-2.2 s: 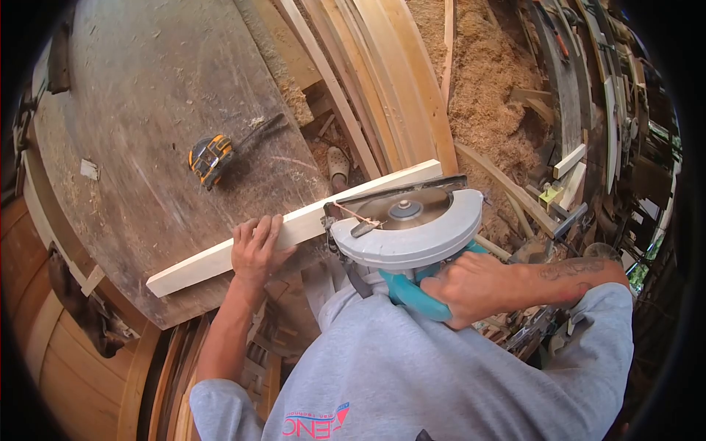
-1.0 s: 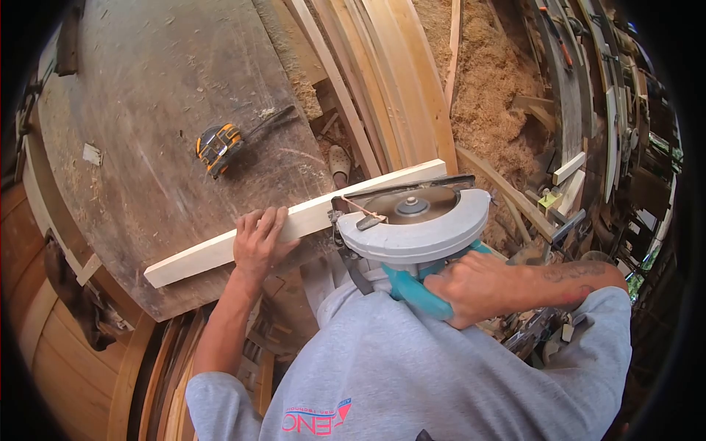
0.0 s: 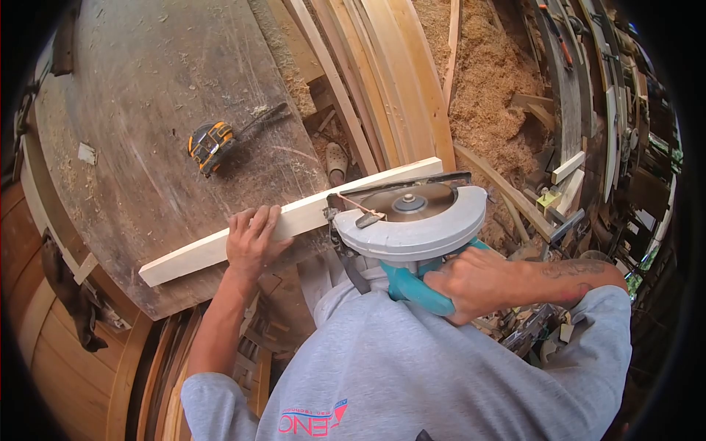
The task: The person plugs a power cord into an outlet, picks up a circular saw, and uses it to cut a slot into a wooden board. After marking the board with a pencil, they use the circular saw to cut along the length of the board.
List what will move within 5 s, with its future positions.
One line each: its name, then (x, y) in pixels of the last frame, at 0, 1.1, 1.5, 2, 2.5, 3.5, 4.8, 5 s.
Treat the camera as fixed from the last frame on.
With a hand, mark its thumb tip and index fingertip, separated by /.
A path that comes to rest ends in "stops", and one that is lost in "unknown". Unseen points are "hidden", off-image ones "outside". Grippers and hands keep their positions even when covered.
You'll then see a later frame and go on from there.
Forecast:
right hand: (450, 300)/(448, 285) (445, 312)/(436, 298) (446, 309)/(438, 295) (447, 305)/(438, 291) (449, 304)/(440, 289) (450, 300)/(442, 286) (455, 297)/(445, 280) (454, 297)/(447, 281)

